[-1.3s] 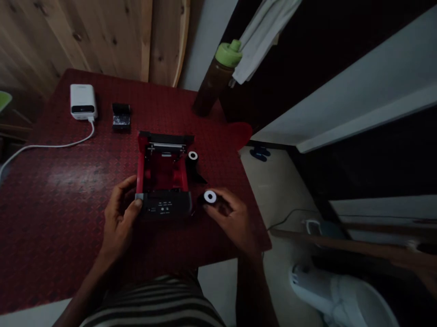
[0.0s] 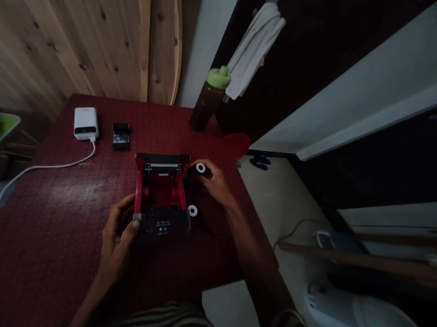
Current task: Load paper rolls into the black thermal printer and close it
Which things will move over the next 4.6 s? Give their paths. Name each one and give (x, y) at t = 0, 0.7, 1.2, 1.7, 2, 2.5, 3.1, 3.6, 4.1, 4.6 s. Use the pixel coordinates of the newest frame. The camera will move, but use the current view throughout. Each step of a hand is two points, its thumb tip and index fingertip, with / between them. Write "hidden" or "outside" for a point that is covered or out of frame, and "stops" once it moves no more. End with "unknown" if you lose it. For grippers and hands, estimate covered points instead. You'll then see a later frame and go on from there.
black paper roll with white core: (198, 170) (157, 193) (156, 196) (155, 197) (156, 196) (161, 199) stops
left hand: (137, 215)/(136, 196) (137, 218)/(136, 198) (137, 217)/(136, 198) (137, 217)/(136, 197) (136, 216)/(135, 197) (140, 163)/(140, 170) (146, 201)/(139, 183) (142, 215)/(137, 194) stops
right hand: (194, 176)/(192, 168) (165, 200)/(155, 198) (166, 193)/(156, 192) (164, 204)/(152, 215) (161, 204)/(158, 215) (171, 216)/(162, 216) (172, 219)/(161, 220) (180, 237)/(189, 214) (178, 237)/(186, 218) (178, 235)/(184, 219)

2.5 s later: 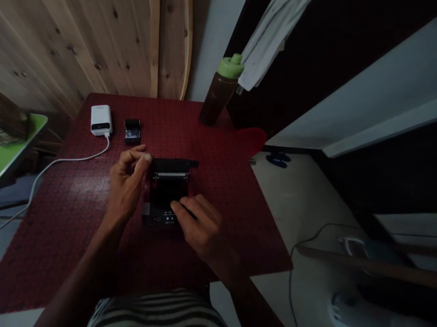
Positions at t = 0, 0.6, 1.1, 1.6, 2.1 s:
left hand: (149, 155)/(150, 162) (155, 192)/(149, 175) (151, 204)/(147, 185) stops
right hand: (178, 206)/(170, 206) (179, 209)/(168, 210) (187, 226)/(196, 205) (185, 227)/(193, 210) (185, 225)/(191, 210)

